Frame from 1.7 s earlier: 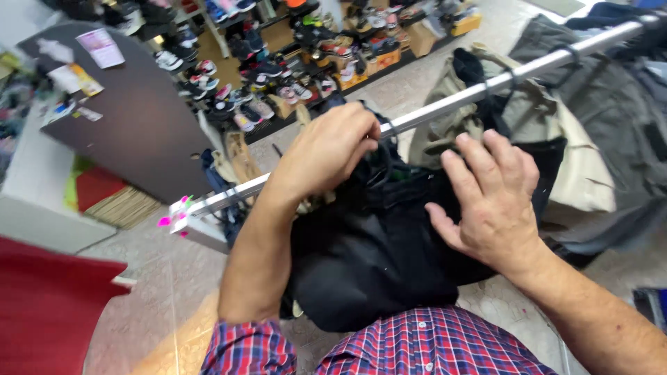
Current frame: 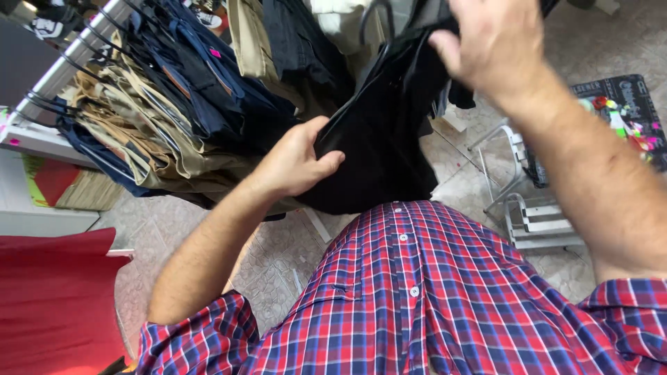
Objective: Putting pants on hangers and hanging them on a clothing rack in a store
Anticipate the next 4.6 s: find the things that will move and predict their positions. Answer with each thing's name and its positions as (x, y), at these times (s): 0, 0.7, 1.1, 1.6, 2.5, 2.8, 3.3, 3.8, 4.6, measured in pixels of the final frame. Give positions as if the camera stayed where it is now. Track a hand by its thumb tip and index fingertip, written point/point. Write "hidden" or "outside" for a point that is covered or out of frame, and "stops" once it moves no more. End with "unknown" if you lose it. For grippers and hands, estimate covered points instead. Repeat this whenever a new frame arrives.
black pants: (380, 130) (338, 166) (315, 172) (289, 180) (270, 219) (303, 219) (345, 200) (384, 186) (401, 181)
black plastic hanger: (379, 57) (324, 104) (253, 119) (217, 114) (249, 159) (307, 175) (332, 185) (303, 157) (334, 138)
left hand: (340, 156)/(338, 145) (333, 179)/(326, 175) (292, 221)/(279, 200) (260, 231)/(245, 204) (225, 294)/(218, 265) (245, 266)/(253, 247) (278, 202)/(275, 163) (371, 182)/(365, 172) (384, 156)/(386, 156)

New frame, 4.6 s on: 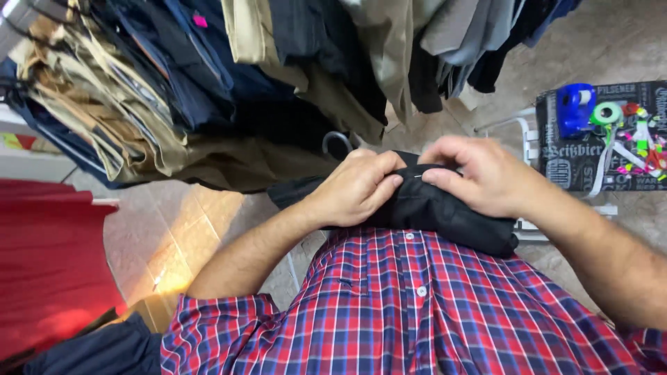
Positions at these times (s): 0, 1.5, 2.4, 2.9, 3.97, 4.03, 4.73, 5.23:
black pants: (417, 205) (435, 196) (416, 217) (414, 215) (395, 210) (395, 209) (356, 189) (354, 195)
black plastic hanger: (344, 144) (346, 144) (302, 171) (333, 164) (421, 183) (427, 181) (489, 172) (542, 165)
left hand: (401, 176)/(403, 174) (405, 176)/(406, 177) (386, 200)/(382, 189) (410, 202)/(412, 192) (342, 218)/(355, 209) (343, 217)/(357, 206) (318, 187)/(325, 182) (341, 185)/(335, 205)
right hand: (427, 174)/(425, 169) (615, 357)/(570, 352) (455, 217)/(457, 224) (419, 209)/(430, 199) (471, 175)/(470, 163) (481, 174)/(483, 160) unknown

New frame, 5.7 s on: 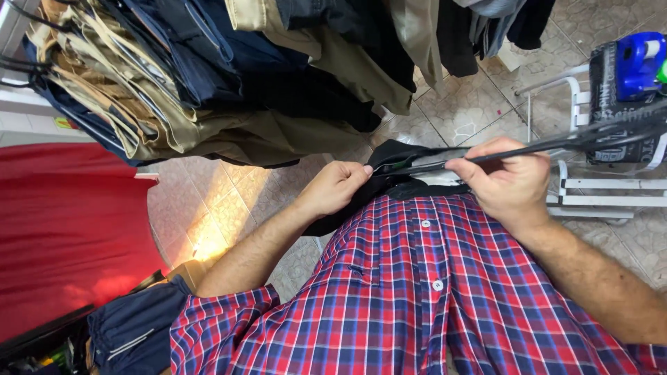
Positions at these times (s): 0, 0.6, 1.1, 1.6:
black plastic hanger: (573, 138) (549, 125) (512, 111) (516, 100)
left hand: (371, 167)/(348, 187) (364, 171)/(363, 186) (366, 171)/(369, 179) (378, 157)/(370, 176)
right hand: (447, 158)/(468, 156) (418, 149)/(426, 150) (413, 150)/(414, 159) (407, 149)/(415, 170)

